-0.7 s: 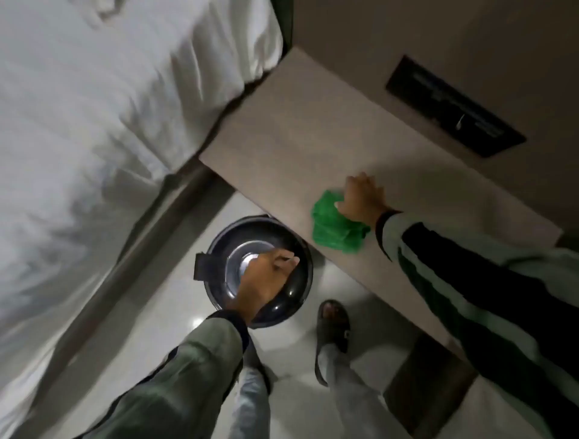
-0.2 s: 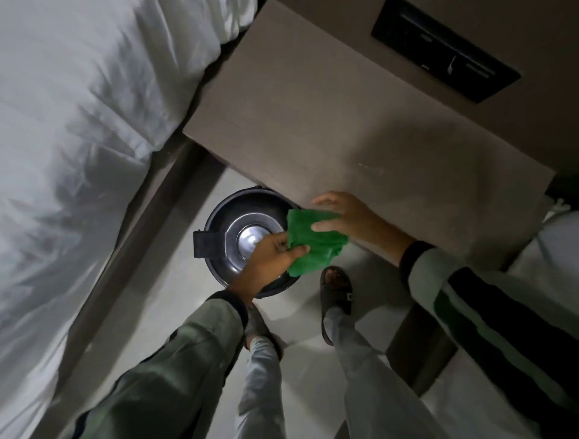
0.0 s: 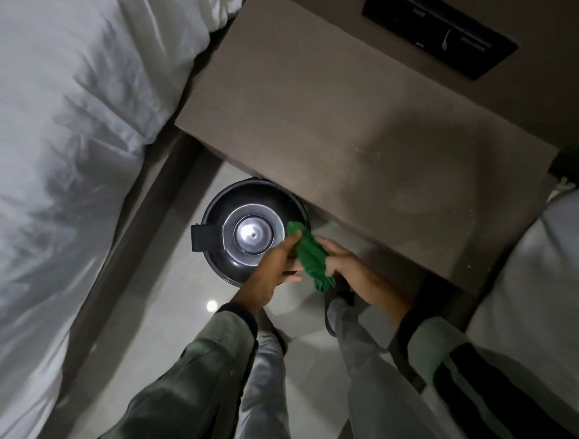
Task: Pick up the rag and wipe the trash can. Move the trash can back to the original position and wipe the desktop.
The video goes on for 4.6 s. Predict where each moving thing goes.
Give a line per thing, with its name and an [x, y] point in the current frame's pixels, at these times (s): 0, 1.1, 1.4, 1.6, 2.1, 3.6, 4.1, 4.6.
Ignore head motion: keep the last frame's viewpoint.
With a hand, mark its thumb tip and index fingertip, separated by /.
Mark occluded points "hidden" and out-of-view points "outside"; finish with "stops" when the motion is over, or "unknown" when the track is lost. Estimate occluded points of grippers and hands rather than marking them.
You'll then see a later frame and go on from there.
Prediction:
green rag: [310, 255] [259, 255] [312, 266] [293, 266] [308, 277] [261, 303] [273, 287] [331, 188]
black pedal trash can: [254, 234] hidden hidden [253, 257] [257, 282] [238, 335] [245, 336] [266, 304]
right hand: [320, 272]/[308, 245] [252, 280]/[259, 250] [299, 269]/[315, 262] [287, 277]/[294, 258] [302, 287]/[308, 273] [275, 320]/[261, 299] [284, 298]/[276, 287] [340, 217]/[340, 195]

